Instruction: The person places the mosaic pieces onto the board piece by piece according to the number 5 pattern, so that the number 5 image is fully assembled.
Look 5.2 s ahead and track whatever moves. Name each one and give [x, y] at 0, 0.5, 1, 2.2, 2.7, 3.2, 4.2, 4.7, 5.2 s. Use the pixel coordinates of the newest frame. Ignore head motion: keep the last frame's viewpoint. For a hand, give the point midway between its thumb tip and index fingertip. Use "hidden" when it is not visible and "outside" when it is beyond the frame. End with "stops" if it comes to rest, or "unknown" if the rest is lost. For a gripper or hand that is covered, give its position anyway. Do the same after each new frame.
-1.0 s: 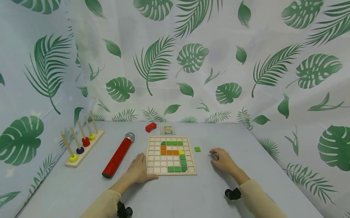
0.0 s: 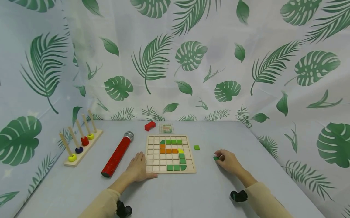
dark green rounded mosaic tile: [216, 158] [207, 156] [191, 157] [163, 166] stops
right hand: [221, 157] [212, 154] [197, 154] [168, 164] [168, 164] [180, 150] [204, 146] [205, 146] [198, 144]

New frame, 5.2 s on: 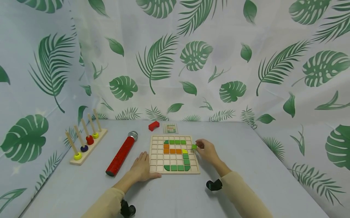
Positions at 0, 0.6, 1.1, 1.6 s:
light green square mosaic tile: [194, 147] [176, 153] [167, 161] [167, 161]
right hand: [202, 145] [184, 151] [174, 158] [174, 158]

